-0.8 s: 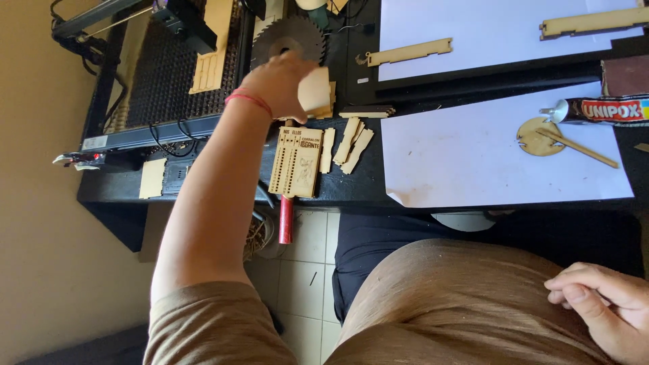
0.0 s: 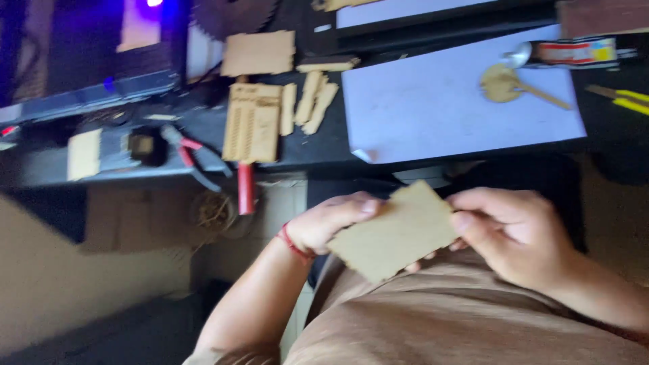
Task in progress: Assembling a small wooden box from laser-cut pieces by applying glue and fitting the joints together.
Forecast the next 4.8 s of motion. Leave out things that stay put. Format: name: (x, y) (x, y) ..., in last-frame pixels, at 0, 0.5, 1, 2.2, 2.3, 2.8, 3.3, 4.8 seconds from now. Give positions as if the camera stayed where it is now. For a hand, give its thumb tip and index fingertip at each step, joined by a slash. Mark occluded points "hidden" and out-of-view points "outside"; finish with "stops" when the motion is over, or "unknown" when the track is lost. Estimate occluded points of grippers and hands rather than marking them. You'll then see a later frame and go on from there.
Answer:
large tabbed wooden panel: (393, 232) (439, 181) (434, 191) (445, 166) (449, 161) (447, 151) (455, 166) (456, 183)
left hand: (376, 205)/(416, 236) (390, 198)/(391, 210) (491, 264)/(476, 155) (397, 199)/(393, 212) (400, 201)/(398, 210) (390, 197)/(402, 188) (410, 200)/(390, 185) (376, 216)/(377, 213)
right hand: (455, 221)/(447, 210) (502, 201)/(498, 192) (497, 154)/(441, 148) (509, 178)/(503, 176) (516, 173)/(508, 176) (518, 168)/(506, 155) (497, 198)/(493, 218) (491, 212)/(490, 244)

